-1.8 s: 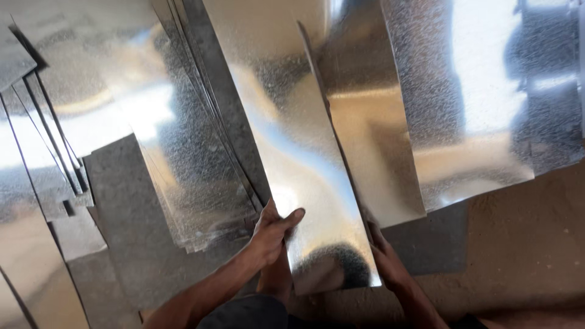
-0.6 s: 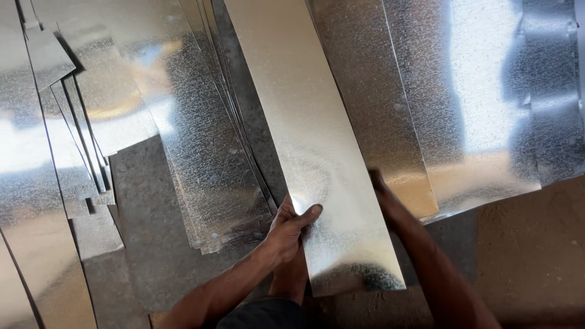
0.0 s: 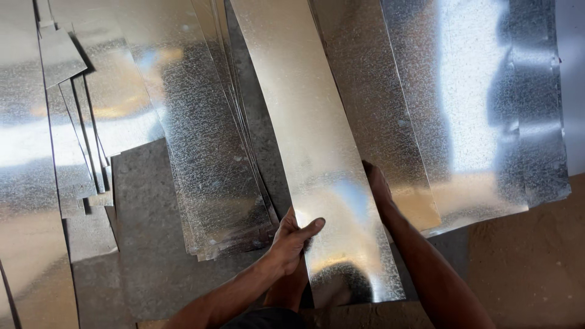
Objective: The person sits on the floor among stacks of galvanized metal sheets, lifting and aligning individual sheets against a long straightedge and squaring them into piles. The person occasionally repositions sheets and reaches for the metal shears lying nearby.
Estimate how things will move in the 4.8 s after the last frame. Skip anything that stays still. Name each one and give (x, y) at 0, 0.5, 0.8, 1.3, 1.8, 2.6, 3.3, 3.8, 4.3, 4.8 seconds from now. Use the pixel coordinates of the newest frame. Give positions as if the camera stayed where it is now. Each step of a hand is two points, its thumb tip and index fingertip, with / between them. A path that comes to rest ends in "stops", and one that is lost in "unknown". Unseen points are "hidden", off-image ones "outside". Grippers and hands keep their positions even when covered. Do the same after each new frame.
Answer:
long rusty metal shears: hidden (360, 128) (353, 123) (346, 142) (346, 142) (346, 142) (346, 142) (346, 142) (346, 142) (366, 190)
galvanized metal sheet: (309, 137) (308, 139) (264, 134) (201, 156) (219, 160) hidden hidden hidden hidden hidden
galvanized metal strip: (375, 110) (375, 110) (375, 110) (375, 110) (402, 176) (224, 152) (244, 127) stops
galvanized metal sheet: hidden hidden hidden hidden hidden (443, 160) (447, 149) (412, 162) (348, 103) (374, 93)
left hand: (322, 222)/(319, 202) (327, 224)/(320, 203) (254, 171)/(244, 150) (194, 178)/(186, 162) (208, 182)/(173, 158) (205, 189)/(195, 193) (290, 210)/(289, 189) (346, 212)/(345, 202) (310, 174)/(312, 165) (315, 152)/(316, 145)
right hand: (352, 168)/(351, 162) (346, 139)/(351, 140) (356, 171)/(370, 171) (399, 203)/(437, 179) (449, 181)/(449, 189) (425, 202)/(472, 201) (492, 214)/(497, 223) (435, 262)/(426, 263) (368, 226)/(377, 216) (361, 240)/(379, 228)

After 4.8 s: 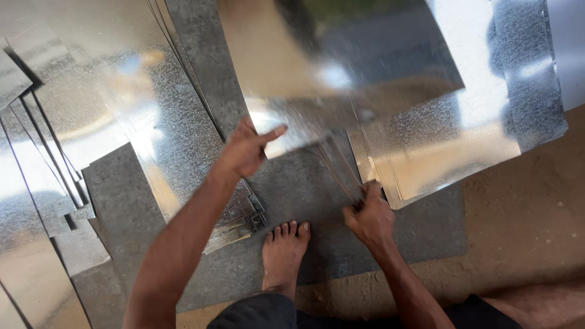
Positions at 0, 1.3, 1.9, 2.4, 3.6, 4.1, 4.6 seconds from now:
galvanized metal sheet: (334, 55) (300, 70) (295, 59) (293, 61) (276, 106) (276, 118) (273, 120)
left hand: (281, 130)/(283, 121) (262, 110)/(257, 96) (262, 101)/(258, 96) (264, 103)/(256, 95) (274, 174)/(272, 164) (278, 170)/(272, 157) (283, 180)/(278, 170)
right hand: (350, 211)/(367, 195) (359, 264)/(356, 255) (360, 258)/(360, 260) (359, 260)/(361, 267) (359, 267)/(362, 258) (364, 253)/(365, 243) (355, 253)/(361, 260)

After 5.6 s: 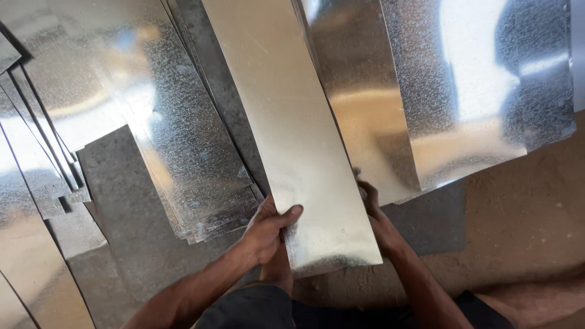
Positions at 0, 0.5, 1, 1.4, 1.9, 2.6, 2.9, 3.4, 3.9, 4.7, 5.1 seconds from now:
long rusty metal shears: (329, 105) (333, 123) hidden hidden hidden (301, 66) (295, 99) (315, 121) stops
galvanized metal sheet: (288, 128) (283, 116) (282, 116) (286, 116) (275, 99) (210, 79) (165, 83) (154, 53) (103, 64) hidden hidden
galvanized metal strip: (366, 101) (366, 101) (366, 101) (366, 101) (366, 101) (366, 101) (366, 101) (304, 93) (262, 87) (153, 122) (206, 129)
left hand: (295, 205)/(295, 186) (300, 203)/(299, 185) (302, 211)/(303, 190) (302, 211)/(303, 188) (306, 208)/(306, 188) (212, 155)/(204, 141) (187, 156)/(180, 145) (193, 167)/(181, 169) (186, 174)/(192, 144) (184, 173)/(178, 175) (178, 177)/(168, 169)
right hand: (355, 213)/(362, 189) (353, 204)/(352, 191) (342, 174)/(342, 158) (337, 137)/(351, 120) (330, 111)/(323, 114) (335, 141)/(345, 143) (339, 187)/(357, 177) unknown

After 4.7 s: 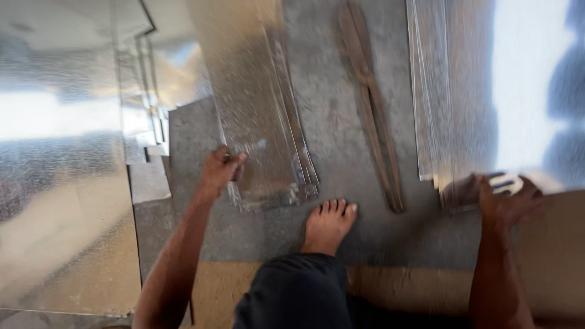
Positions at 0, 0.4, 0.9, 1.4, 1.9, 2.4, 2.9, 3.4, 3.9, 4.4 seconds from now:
long rusty metal shears: (370, 101) (370, 101) (370, 101) (370, 101) (370, 101) (370, 101) (370, 101) (393, 166) (389, 174) (393, 161)
galvanized metal strip: (249, 96) (315, 62) stops
galvanized metal sheet: (516, 91) (516, 91) (495, 161) (518, 156) (553, 143) (459, 119) (376, 72) (384, 40) (381, 48) (376, 62)
left hand: (246, 156)/(240, 157) (247, 154)/(240, 145) (306, 156)/(303, 147) (328, 162)/(326, 152) (360, 174)/(362, 165) (384, 175)/(389, 169) (342, 163)/(343, 154) (343, 64)/(340, 58) (338, 59)/(336, 54) (335, 75)/(332, 67)
right hand: (479, 176)/(524, 173) (502, 183)/(539, 189) (527, 182)/(526, 196) (538, 185)/(580, 199) (549, 212)/(555, 213) (455, 211)/(437, 214) (379, 202)/(400, 188) (403, 281)/(405, 280) (385, 280)/(377, 281) (388, 267)/(380, 263)

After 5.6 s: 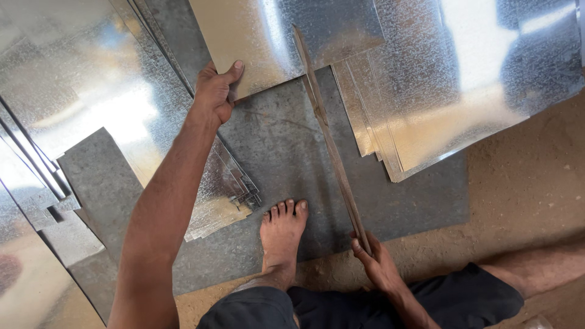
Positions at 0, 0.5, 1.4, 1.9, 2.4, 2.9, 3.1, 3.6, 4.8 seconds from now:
long rusty metal shears: (328, 139) (330, 139) (333, 141) (334, 151) (330, 146) (327, 126) (327, 123) (315, 98) hidden
galvanized metal sheet: (288, 37) (288, 37) (272, 74) (264, 82) (262, 101) (270, 115) (269, 111) (266, 107) (276, 101)
left hand: (241, 61)/(238, 54) (246, 67)/(237, 54) (274, 145)/(267, 135) (267, 131)/(261, 124) (279, 166)/(274, 155) (286, 189)/(285, 177) (288, 186)/(286, 173) (288, 198)/(289, 183) (294, 197)/(296, 182)
right hand: (354, 239)/(355, 235) (355, 236)/(357, 240) (365, 238)/(365, 230) (362, 239)/(364, 242) (356, 237)/(362, 246) (357, 227)/(356, 214) (362, 225)/(362, 215) (347, 200)/(354, 178) (329, 142)/(344, 121)

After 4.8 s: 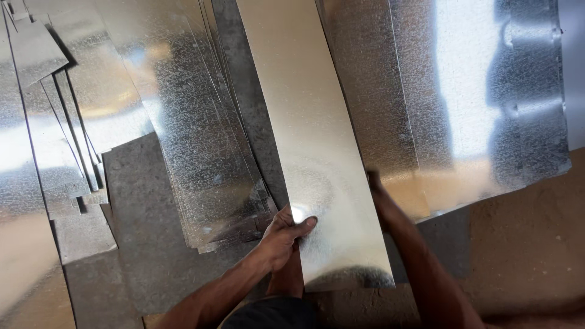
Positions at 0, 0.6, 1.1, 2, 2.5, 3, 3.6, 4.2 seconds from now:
long rusty metal shears: hidden hidden (338, 67) (319, 78) stops
galvanized metal sheet: (311, 137) (311, 129) (307, 128) (194, 105) hidden hidden hidden hidden
galvanized metal strip: (375, 110) (375, 110) (375, 110) (377, 104) (206, 89) (187, 88) stops
galvanized metal sheet: hidden hidden hidden (465, 100) (465, 100) (478, 111) (457, 153) (355, 99)
left hand: (314, 225)/(317, 211) (318, 228)/(321, 209) (312, 218)/(313, 205) (201, 187)/(195, 179) (219, 173)/(210, 160) (212, 198)/(189, 178) (353, 181)/(351, 175) (303, 164)/(298, 148)
right hand: (350, 180)/(363, 164) (350, 154)/(347, 157) (337, 122)/(342, 128) (421, 143)/(427, 155) (306, 140)/(321, 126) (455, 182)/(503, 197) (402, 226)/(392, 226) (338, 198)/(360, 183)

